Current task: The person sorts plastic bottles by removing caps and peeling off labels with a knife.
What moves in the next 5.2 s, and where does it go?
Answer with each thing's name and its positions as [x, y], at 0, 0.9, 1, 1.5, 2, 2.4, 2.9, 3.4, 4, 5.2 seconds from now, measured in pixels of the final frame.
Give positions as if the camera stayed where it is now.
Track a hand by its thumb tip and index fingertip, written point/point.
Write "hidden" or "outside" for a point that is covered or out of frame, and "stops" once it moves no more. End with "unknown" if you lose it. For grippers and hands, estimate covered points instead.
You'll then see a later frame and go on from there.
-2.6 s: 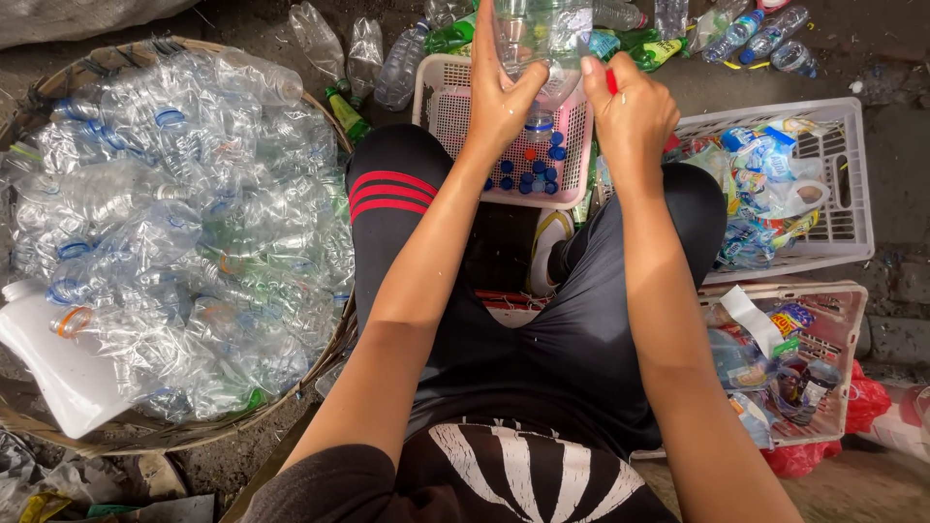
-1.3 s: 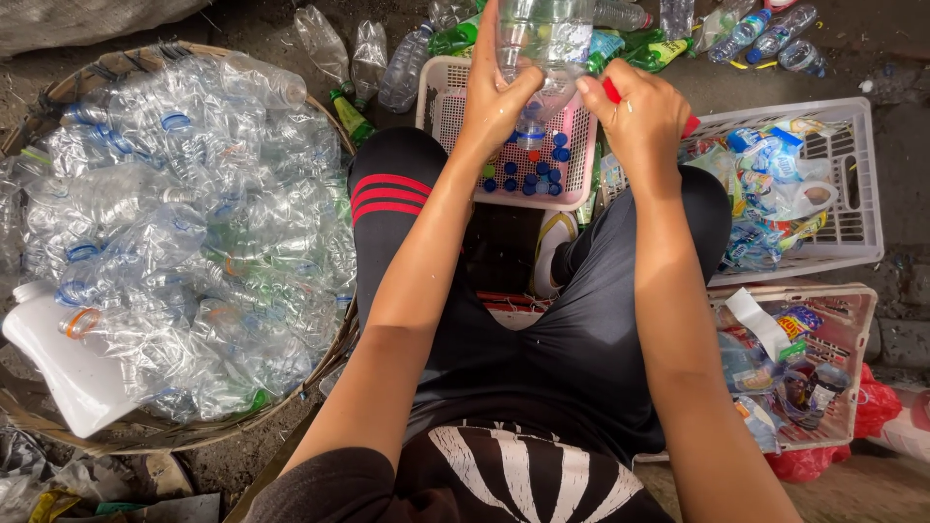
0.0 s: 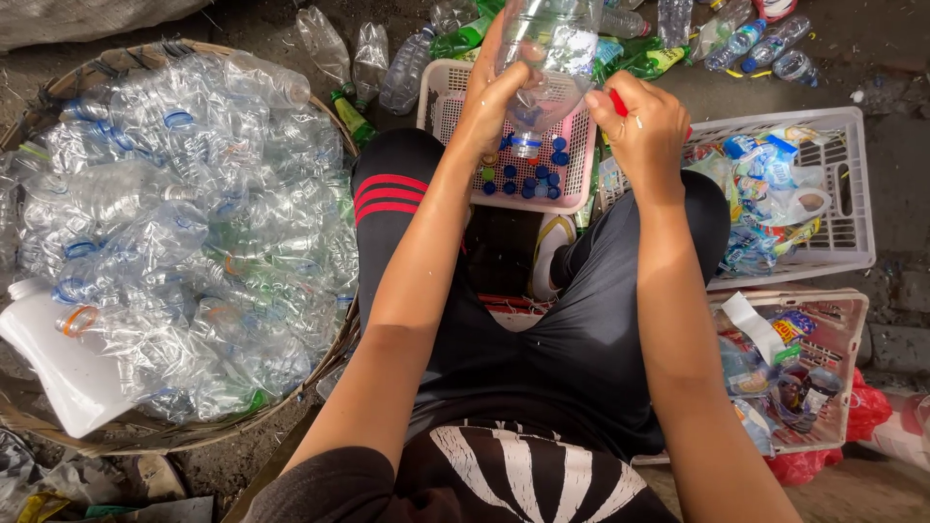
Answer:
large clear plastic bottle: [548, 51] [556, 54] [556, 55] [558, 52] [568, 43] [558, 42] [563, 43] [548, 36] [539, 44] [547, 48]
red utility knife: [639, 112] [654, 104] [649, 106] [629, 100] [610, 95] [616, 96] [626, 111] [640, 68] [633, 81] [642, 90]
left hand: [528, 77]/[518, 5] [535, 80]/[529, 15] [535, 82]/[529, 17] [529, 86]/[531, 17] [568, 91]/[528, 28] [556, 85]/[531, 29] [551, 92]/[528, 25] [539, 81]/[522, 28] [532, 81]/[512, 23] [528, 89]/[504, 45]
right hand: [585, 94]/[612, 107] [583, 88]/[626, 94] [587, 83]/[625, 95] [641, 71]/[624, 69] [583, 82]/[603, 54] [612, 76]/[599, 81] [567, 94]/[605, 104] [597, 40]/[634, 53] [555, 89]/[609, 82] [557, 97]/[609, 88]

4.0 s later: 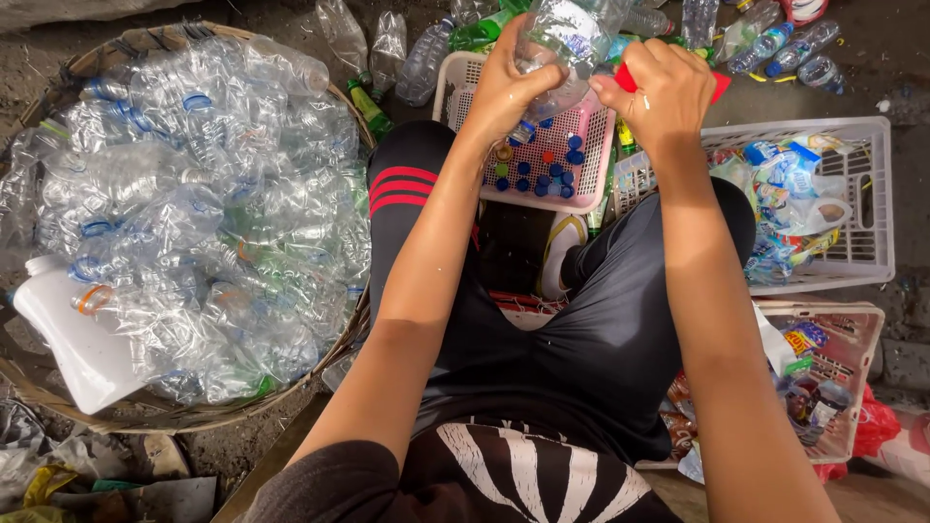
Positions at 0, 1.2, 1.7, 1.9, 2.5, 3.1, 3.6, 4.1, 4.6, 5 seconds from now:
red utility knife: [661, 80] [670, 90] [649, 80] [642, 85] [632, 83] [638, 96] [642, 107] [632, 101] [645, 102] [640, 110]
left hand: [557, 75]/[540, 15] [552, 83]/[530, 38] [555, 81]/[542, 41] [560, 72]/[534, 21] [564, 70]/[530, 10] [557, 74]/[533, 17] [559, 76]/[538, 27] [560, 73]/[535, 39] [559, 69]/[525, 28] [566, 74]/[521, 21]
right hand: [581, 84]/[635, 80] [582, 93]/[635, 86] [617, 59]/[636, 86] [607, 61]/[631, 67] [623, 51]/[614, 76] [591, 67]/[612, 74] [589, 70]/[610, 93] [606, 50]/[601, 109] [591, 61]/[620, 88] [592, 63]/[615, 94]

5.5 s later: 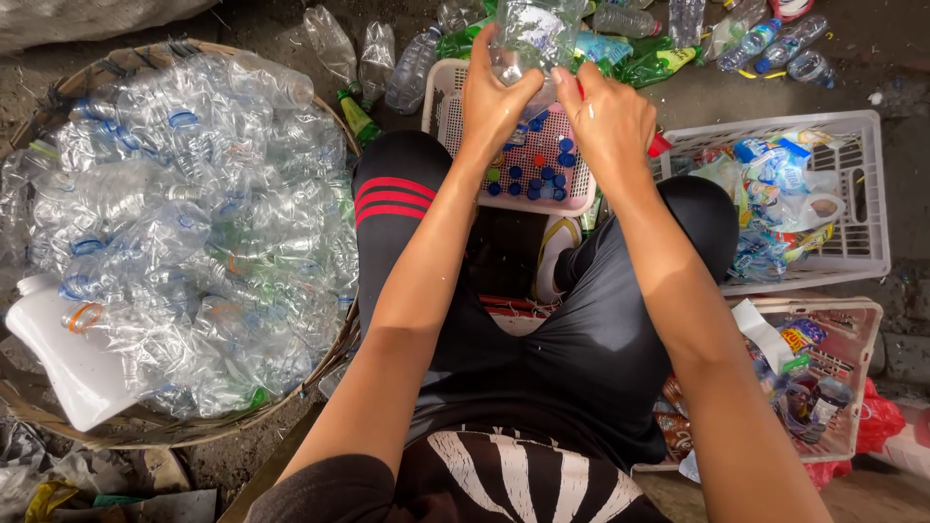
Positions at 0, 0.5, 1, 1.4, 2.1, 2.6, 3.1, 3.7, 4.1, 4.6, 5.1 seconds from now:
large clear plastic bottle: [536, 32] [530, 37] [533, 38] [532, 34] [536, 31] [546, 35] [551, 42] [560, 39] stops
red utility knife: [615, 112] [613, 122] [617, 113] [620, 111] [625, 104] [628, 99] [633, 98] [640, 91] [640, 101] [635, 102] [631, 97]
left hand: [540, 75]/[494, 23] [535, 75]/[485, 21] [539, 76]/[491, 24] [538, 75]/[492, 19] [538, 74]/[496, 16] [535, 71]/[512, 23] [539, 75]/[529, 37] [537, 76]/[528, 42] [541, 82]/[520, 47] [540, 79]/[513, 45] [539, 80]/[527, 47]
right hand: [565, 63]/[588, 95] [571, 67]/[593, 96] [564, 65]/[591, 94] [562, 68]/[592, 89] [566, 65]/[594, 88] [570, 61]/[599, 81] [579, 51]/[606, 79] [583, 49]/[608, 81] [585, 53]/[614, 73] [582, 52]/[612, 77] [576, 51]/[603, 79]

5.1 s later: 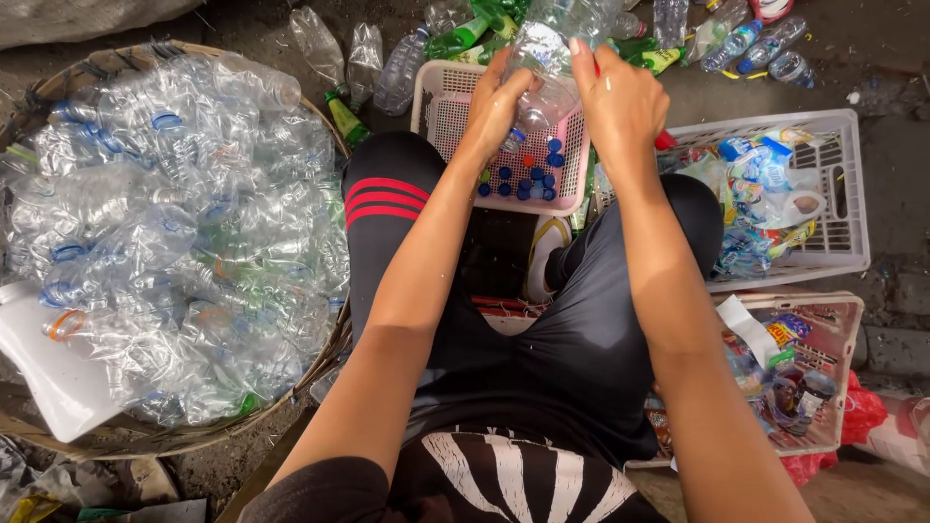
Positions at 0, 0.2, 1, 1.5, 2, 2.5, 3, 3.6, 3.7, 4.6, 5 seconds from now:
left hand: [533, 83]/[521, 49] [530, 84]/[527, 51] [533, 75]/[507, 33] [535, 75]/[509, 47] [533, 77]/[515, 45] [536, 81]/[512, 48] [537, 82]/[516, 48] [536, 78]/[511, 45] [538, 79]/[510, 45] [535, 78]/[519, 50] [536, 80]/[513, 53]
right hand: [570, 53]/[597, 81] [576, 60]/[605, 83] [575, 54]/[608, 77] [572, 59]/[601, 85] [563, 63]/[596, 85] [581, 51]/[609, 72] [570, 55]/[597, 81] [577, 59]/[603, 86] [581, 54]/[609, 77] [590, 50]/[609, 78] [579, 62]/[595, 69]

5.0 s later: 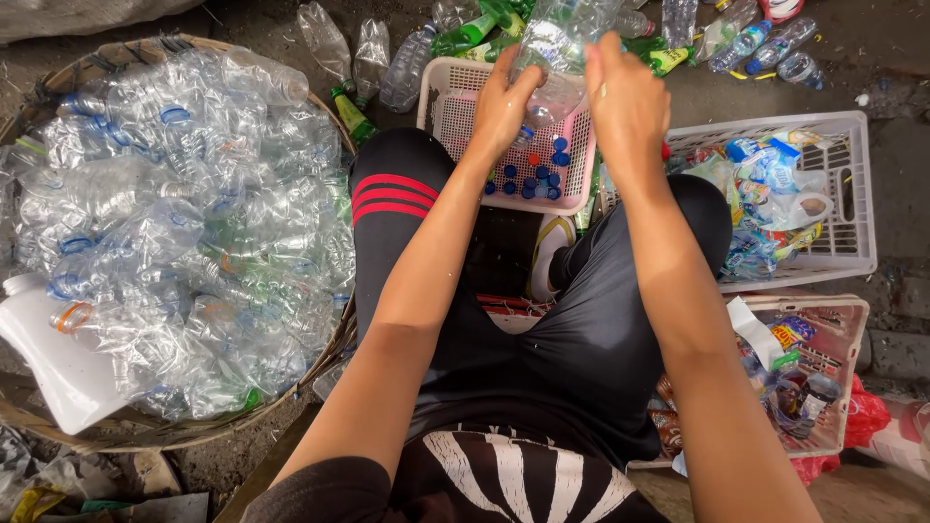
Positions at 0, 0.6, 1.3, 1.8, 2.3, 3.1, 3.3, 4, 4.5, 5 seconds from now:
large clear plastic bottle: [564, 41] [561, 42] [560, 44] [564, 43] [568, 36] [568, 24] [573, 32] [552, 95] [533, 92] [531, 94]
red utility knife: [635, 105] [620, 120] [620, 108] [624, 120] [628, 113] [609, 105] [638, 97] [674, 75] [618, 98] [608, 106]
left hand: [539, 79]/[516, 51] [540, 76]/[514, 47] [540, 75]/[522, 50] [541, 74]/[524, 48] [543, 74]/[524, 47] [560, 65]/[531, 22] [546, 58]/[525, 35] [577, 75]/[549, 54] [550, 61]/[512, 56] [547, 57]/[510, 54]
right hand: [583, 61]/[598, 69] [576, 66]/[591, 76] [580, 60]/[595, 63] [586, 66]/[597, 75] [585, 67]/[600, 73] [579, 67]/[603, 36] [592, 75]/[624, 33] [665, 25]/[695, 18] [650, 55]/[633, 49] [624, 60]/[600, 61]

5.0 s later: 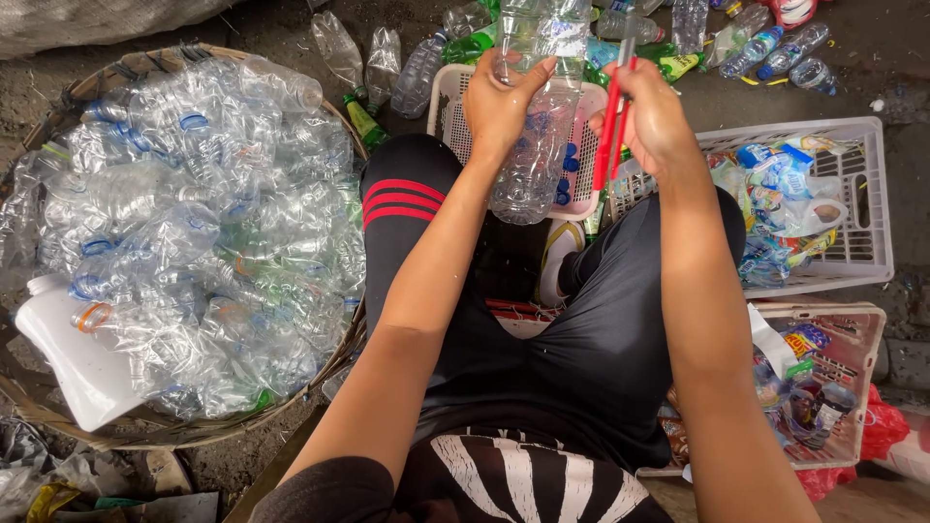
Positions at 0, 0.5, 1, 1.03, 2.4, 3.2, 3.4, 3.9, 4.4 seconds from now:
red utility knife: [615, 113] [619, 112] [621, 105] [622, 105] [630, 93] [627, 98] [633, 101] [629, 105] [624, 107]
left hand: [554, 66]/[517, 63] [548, 71]/[515, 69] [548, 76]/[520, 67] [547, 77]/[521, 68] [554, 85]/[518, 64] [552, 77]/[525, 54] [549, 72]/[521, 48] [552, 76]/[526, 50] [549, 75]/[528, 47]
right hand: [630, 69]/[606, 70] [562, 87]/[596, 90] [568, 73]/[603, 85] [568, 73]/[603, 85] [597, 49]/[615, 79] [592, 64]/[610, 89] [612, 63]/[622, 96] [581, 67]/[610, 96] [579, 66]/[604, 95]

